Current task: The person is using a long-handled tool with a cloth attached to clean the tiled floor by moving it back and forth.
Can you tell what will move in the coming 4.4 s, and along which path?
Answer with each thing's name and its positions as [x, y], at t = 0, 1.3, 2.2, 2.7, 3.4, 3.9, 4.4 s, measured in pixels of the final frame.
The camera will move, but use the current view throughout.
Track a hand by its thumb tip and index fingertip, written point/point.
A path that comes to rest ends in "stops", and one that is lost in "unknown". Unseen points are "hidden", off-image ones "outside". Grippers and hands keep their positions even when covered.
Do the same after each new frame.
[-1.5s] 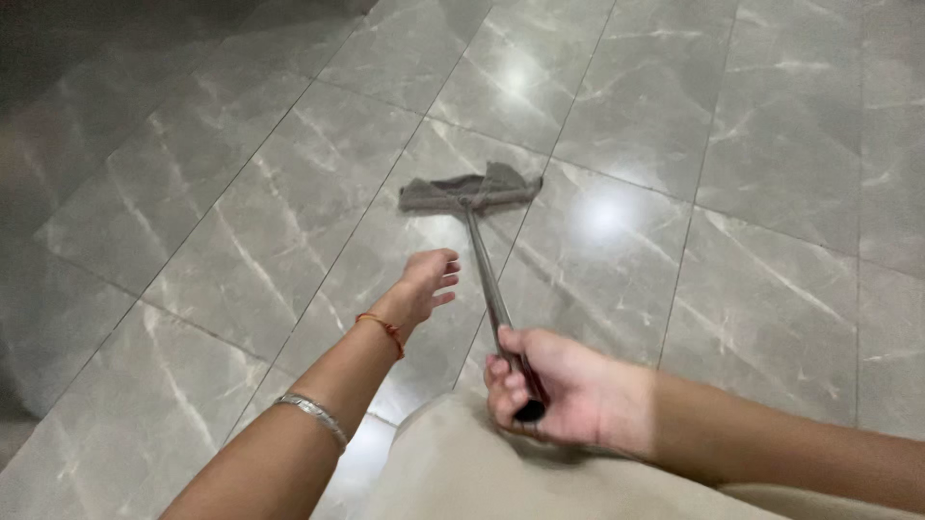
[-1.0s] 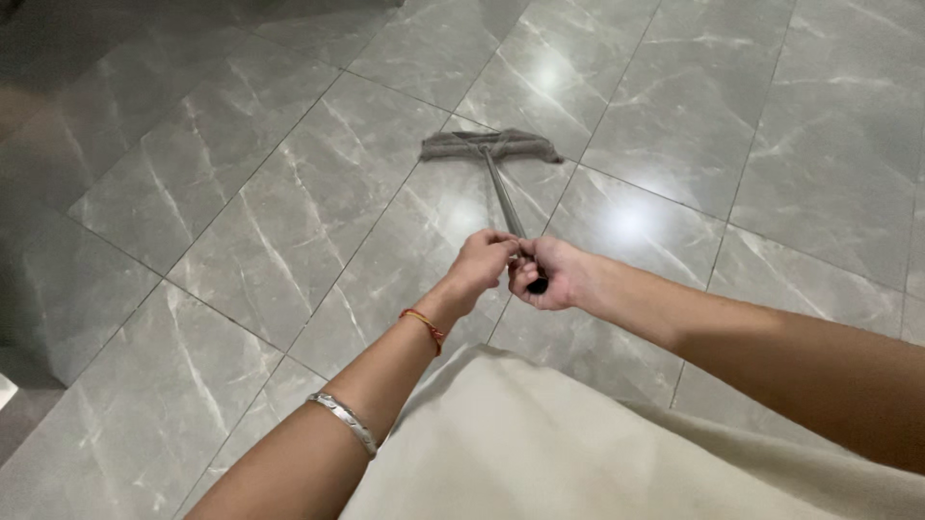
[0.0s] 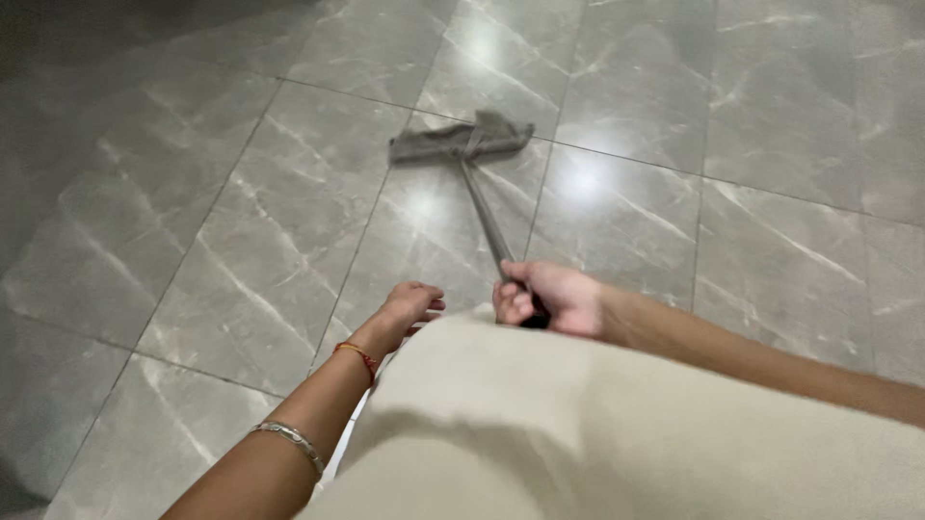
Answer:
metal-handled floor mop with gray cloth: [471, 181] [551, 317] [634, 513] [546, 506] outside [380, 505] outside
left hand: [438, 292]/[441, 297] [530, 513]/[514, 508] outside outside outside outside outside
right hand: [508, 269]/[512, 287] [597, 370]/[599, 396] outside outside outside outside outside

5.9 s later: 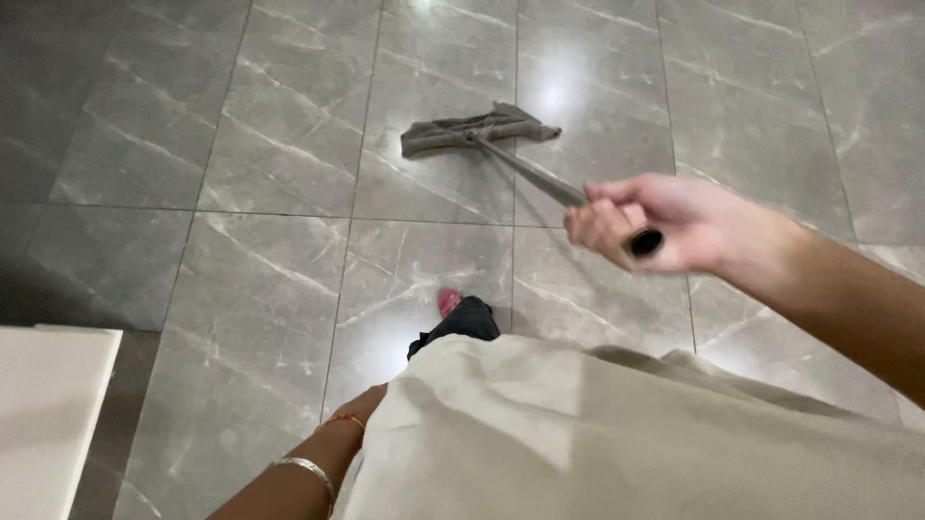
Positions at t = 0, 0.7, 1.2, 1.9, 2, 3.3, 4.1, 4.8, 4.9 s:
metal-handled floor mop with gray cloth: [496, 153] [373, 157] [318, 182] [275, 212] [249, 232] [351, 353] [345, 445] [402, 469] [395, 446]
left hand: [417, 401]/[408, 404] [323, 415]/[318, 417] [315, 369]/[313, 369] [282, 408]/[279, 404] [291, 415]/[287, 409] [330, 503]/[319, 505] outside/[336, 516] outside outside
right hand: [589, 192]/[573, 212] [399, 243]/[385, 268] [353, 272]/[339, 285] [311, 287]/[303, 309] [289, 315]/[283, 339] [407, 412]/[387, 443] [331, 480]/outside outside outside

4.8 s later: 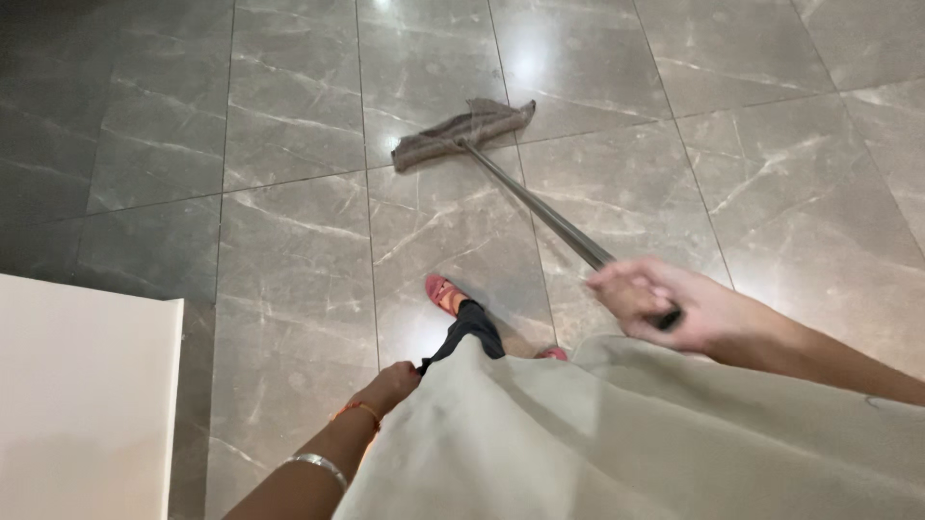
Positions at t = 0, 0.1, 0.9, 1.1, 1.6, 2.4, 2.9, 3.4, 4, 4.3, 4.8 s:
metal-handled floor mop with gray cloth: [488, 166] [478, 153] [523, 116] [495, 52] [484, 5] outside outside outside outside outside outside
left hand: [417, 376]/[410, 382] [417, 371]/[412, 377] [422, 317]/[416, 322] [423, 287]/[416, 295] [421, 236]/[417, 240] [496, 2]/outside [622, 49]/[623, 38] [637, 67]/[634, 57] [711, 109]/[706, 99] [726, 70]/[714, 59] [721, 71]/[705, 65]
right hand: [613, 279]/[634, 277] [561, 237]/[583, 238] [687, 252]/[713, 252] [574, 155]/[604, 158] [538, 100]/[566, 101] outside outside [661, 9]/[697, 25] [785, 62]/[836, 56] outside/[813, 20] outside/[758, 19]

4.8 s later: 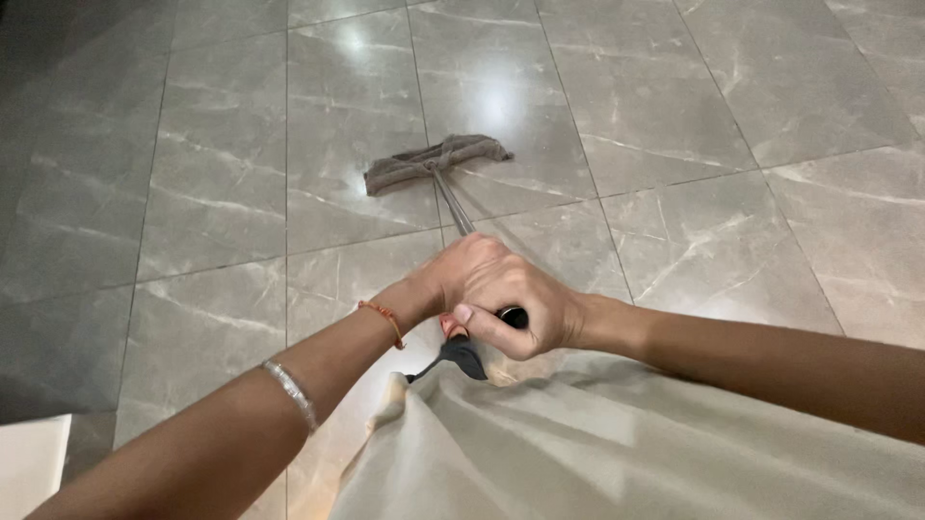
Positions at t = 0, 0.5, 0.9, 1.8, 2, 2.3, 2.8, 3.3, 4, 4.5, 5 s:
metal-handled floor mop with gray cloth: [444, 186] [395, 77] [359, 5] outside outside outside outside outside outside outside outside
left hand: [509, 299]/[493, 290] [476, 203]/[466, 196] [468, 108]/[457, 101] [489, 51]/[485, 52] [513, 33]/[514, 30] [543, 16]/[538, 19] outside outside outside outside outside
right hand: [459, 311]/[457, 339] [424, 171]/[453, 192] [414, 40]/[444, 59] outside/[476, 12] outside outside outside outside outside outside outside

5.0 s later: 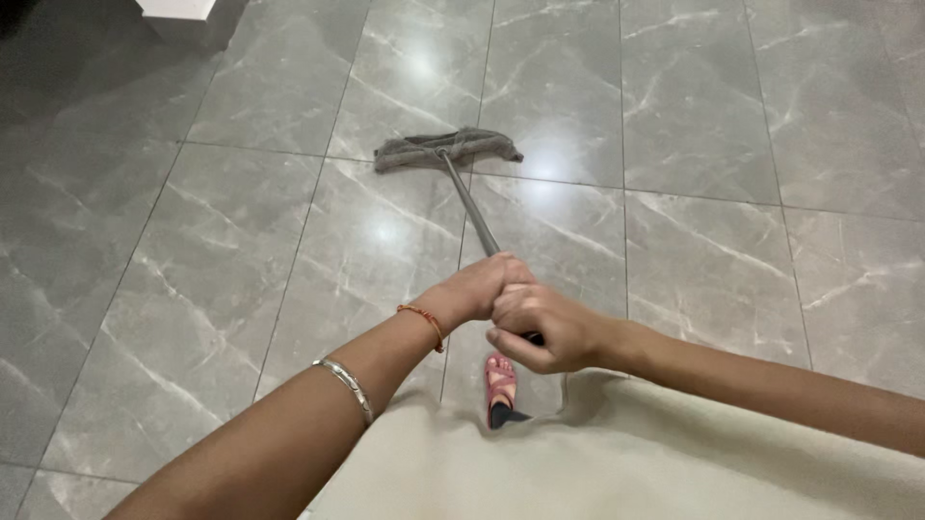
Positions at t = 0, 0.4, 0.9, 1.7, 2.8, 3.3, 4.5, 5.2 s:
metal-handled floor mop with gray cloth: [454, 175] [462, 165] [442, 178] [398, 326] outside outside outside outside
left hand: [527, 306]/[536, 292] [555, 274]/[537, 269] [506, 283]/[506, 274] [490, 423]/[508, 390] outside outside outside outside
right hand: [493, 338]/[521, 345] [537, 284]/[569, 299] [469, 293]/[509, 316] [444, 506]/[492, 516] outside outside outside outside

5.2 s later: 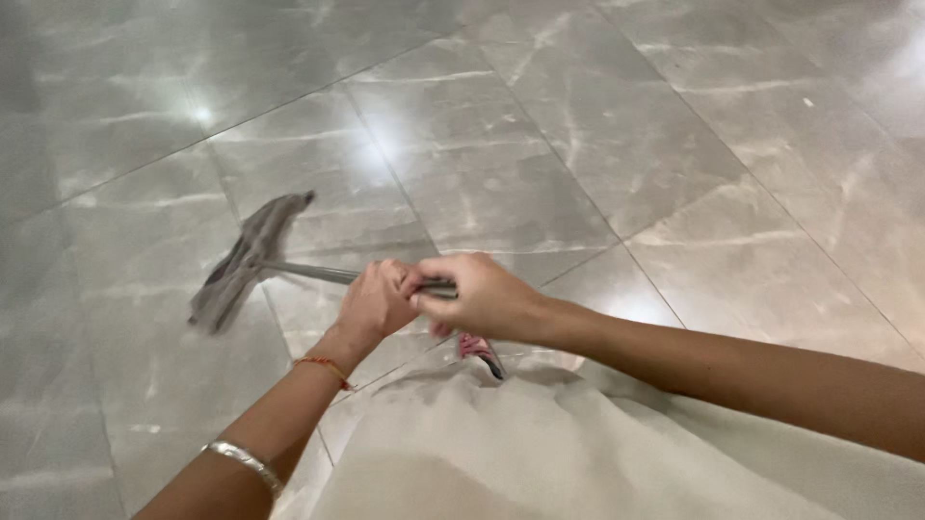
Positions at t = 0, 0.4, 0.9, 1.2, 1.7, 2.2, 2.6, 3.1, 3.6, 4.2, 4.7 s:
metal-handled floor mop with gray cloth: [286, 267] [383, 226] [523, 218] [565, 206] [423, 248] [312, 293] [474, 245] [570, 221] [367, 289] [360, 299] [556, 262]
left hand: [423, 296]/[420, 290] [539, 195]/[522, 200] [662, 150]/[643, 150] [703, 131]/[684, 128] [536, 214]/[513, 215] [413, 293]/[381, 276] [554, 215]/[531, 218] [631, 194]/[611, 199] [467, 292]/[436, 270] [452, 306]/[432, 300] [571, 247]/[541, 250]
right hand: [414, 298]/[408, 297] [572, 146]/[567, 163] [745, 57]/[734, 73] [778, 37]/[768, 63] [585, 145]/[583, 160] [471, 250]/[451, 242] [668, 157]/[632, 155] [785, 137]/[736, 138] [560, 237]/[524, 236] [567, 261]/[521, 265] [847, 117]/[785, 133]

